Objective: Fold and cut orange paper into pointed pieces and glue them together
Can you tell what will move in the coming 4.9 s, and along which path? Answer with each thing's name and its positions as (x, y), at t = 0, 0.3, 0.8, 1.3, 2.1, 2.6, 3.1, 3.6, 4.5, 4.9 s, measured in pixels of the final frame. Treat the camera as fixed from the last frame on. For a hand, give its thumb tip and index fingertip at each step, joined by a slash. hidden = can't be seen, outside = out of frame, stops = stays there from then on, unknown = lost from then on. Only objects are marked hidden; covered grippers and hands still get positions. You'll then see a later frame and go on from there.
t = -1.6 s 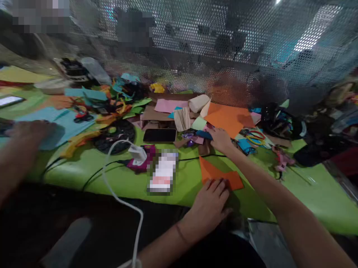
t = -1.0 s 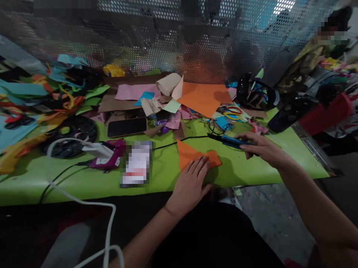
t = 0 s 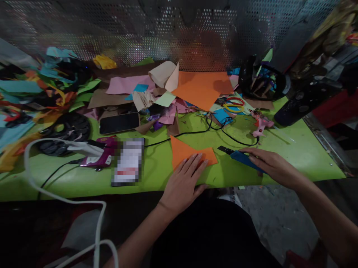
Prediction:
blue utility knife: (242, 159) (242, 161) (240, 162) (240, 162) (237, 160) (237, 164) (235, 169) (227, 173) (216, 178) (214, 177)
right hand: (249, 157)/(238, 151) (247, 170)/(236, 155) (245, 170)/(234, 158) (244, 168)/(233, 156) (245, 165)/(233, 156) (246, 169)/(234, 159) (244, 174)/(233, 163) (238, 178)/(229, 166) (227, 183)/(218, 170) (226, 184)/(219, 168)

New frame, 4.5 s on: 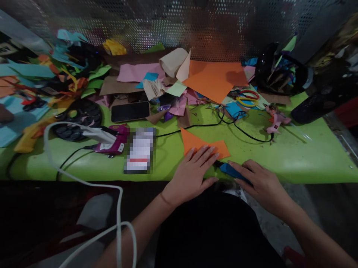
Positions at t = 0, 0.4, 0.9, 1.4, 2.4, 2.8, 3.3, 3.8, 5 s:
folded orange paper: (202, 148) (204, 149) (205, 150) (204, 152) (199, 148) (196, 134) (191, 132) (200, 127) (206, 146)
blue utility knife: (232, 171) (231, 170) (218, 174) (205, 184) (195, 98) (201, 103) stops
left hand: (219, 180)/(220, 154) (197, 163)/(209, 152) (197, 163)/(209, 153) (197, 160)/(208, 149) (198, 144)/(194, 143) (193, 128)/(187, 134) (182, 122)/(183, 130) (205, 146)/(193, 117) (194, 151)/(189, 133)
right hand: (238, 177)/(229, 164) (237, 178)/(230, 163) (225, 182)/(216, 168) (209, 191)/(200, 177) (189, 95)/(190, 88) (203, 109)/(205, 110) (212, 94)/(212, 95) (205, 126)/(219, 131) (234, 159)/(215, 147)

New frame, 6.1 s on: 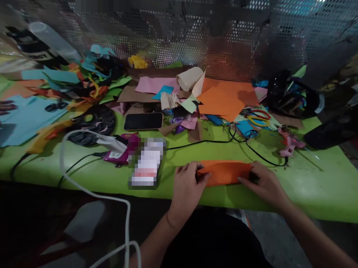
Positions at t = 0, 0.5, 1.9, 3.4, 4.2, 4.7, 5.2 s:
folded orange paper: (224, 173) (225, 173) (224, 171) (223, 171) (223, 172) (224, 194) (226, 173)
left hand: (206, 173)/(203, 171) (207, 171)/(206, 158) (206, 166)/(205, 157) (219, 201)/(224, 182) (228, 200)/(230, 177) (218, 203)/(226, 201) (214, 171)/(216, 171)
right hand: (239, 175)/(245, 178) (244, 178)/(235, 172) (243, 177)/(235, 169) (248, 202)/(238, 185) (250, 189)/(243, 179) (253, 180)/(243, 168) (247, 171)/(248, 167)

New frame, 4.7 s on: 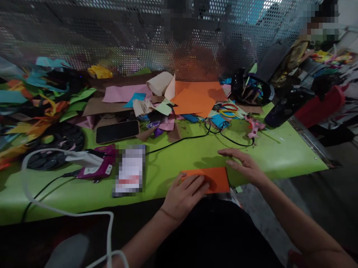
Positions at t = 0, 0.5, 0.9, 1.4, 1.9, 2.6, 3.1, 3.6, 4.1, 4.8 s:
folded orange paper: (207, 181) (204, 161) (199, 170) (183, 166) (181, 166) (180, 167) (180, 168) stops
scissors with yellow and red handles: (226, 110) (226, 110) (226, 110) (226, 110) (221, 109) (229, 135) (217, 151) (214, 152) stops
left hand: (202, 189)/(209, 186) (193, 162)/(197, 163) (206, 152)/(206, 151) (189, 144)/(188, 146) (183, 144)/(186, 144) (182, 145)/(185, 144) (183, 147)/(185, 145) (185, 147)/(187, 147) stops
right hand: (227, 162)/(218, 154) (218, 155)/(220, 152) (211, 155)/(217, 157) (227, 117)/(225, 116) (227, 112)/(221, 105) (227, 148)/(220, 135) (218, 164)/(214, 155) (215, 166)/(212, 157) (215, 166)/(212, 158) (216, 167)/(214, 160)

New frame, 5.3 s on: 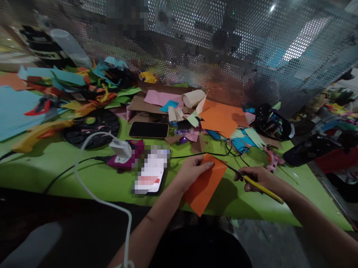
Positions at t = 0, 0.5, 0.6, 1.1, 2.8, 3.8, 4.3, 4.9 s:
folded orange paper: (205, 184) (206, 184) (205, 183) (208, 173) (223, 180) (221, 190) (218, 183) (216, 180)
scissors with yellow and red handles: (243, 176) (244, 174) (248, 165) (241, 127) stops
left hand: (216, 163)/(215, 163) (216, 163)/(215, 163) (216, 162)/(214, 162) (209, 156)/(207, 154) (209, 168)/(210, 168) (212, 232)/(217, 196) (210, 209)/(216, 198) (201, 178)/(198, 181)
right hand: (240, 190)/(235, 183) (239, 184)/(236, 178) (241, 172)/(240, 166) (244, 130)/(241, 124) (237, 174)/(239, 182) (242, 224)/(230, 192) (241, 195)/(233, 195) (229, 176)/(229, 177)

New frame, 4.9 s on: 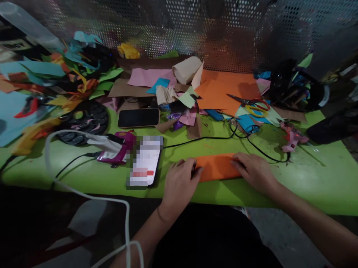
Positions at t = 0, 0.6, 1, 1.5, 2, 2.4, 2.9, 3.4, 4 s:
left hand: (199, 167)/(196, 170) (198, 166)/(197, 160) (197, 166)/(196, 157) (197, 165)/(196, 157) (205, 171)/(214, 162) (215, 190)/(225, 171) (215, 191)/(221, 171) (212, 195)/(222, 174) (196, 196)/(205, 177)
right hand: (232, 161)/(233, 162) (229, 159)/(234, 162) (230, 158)/(235, 161) (229, 159)/(234, 161) (229, 158)/(234, 160) (231, 157)/(233, 153) (230, 196)/(220, 178) (247, 192)/(239, 177) (232, 197)/(221, 182)

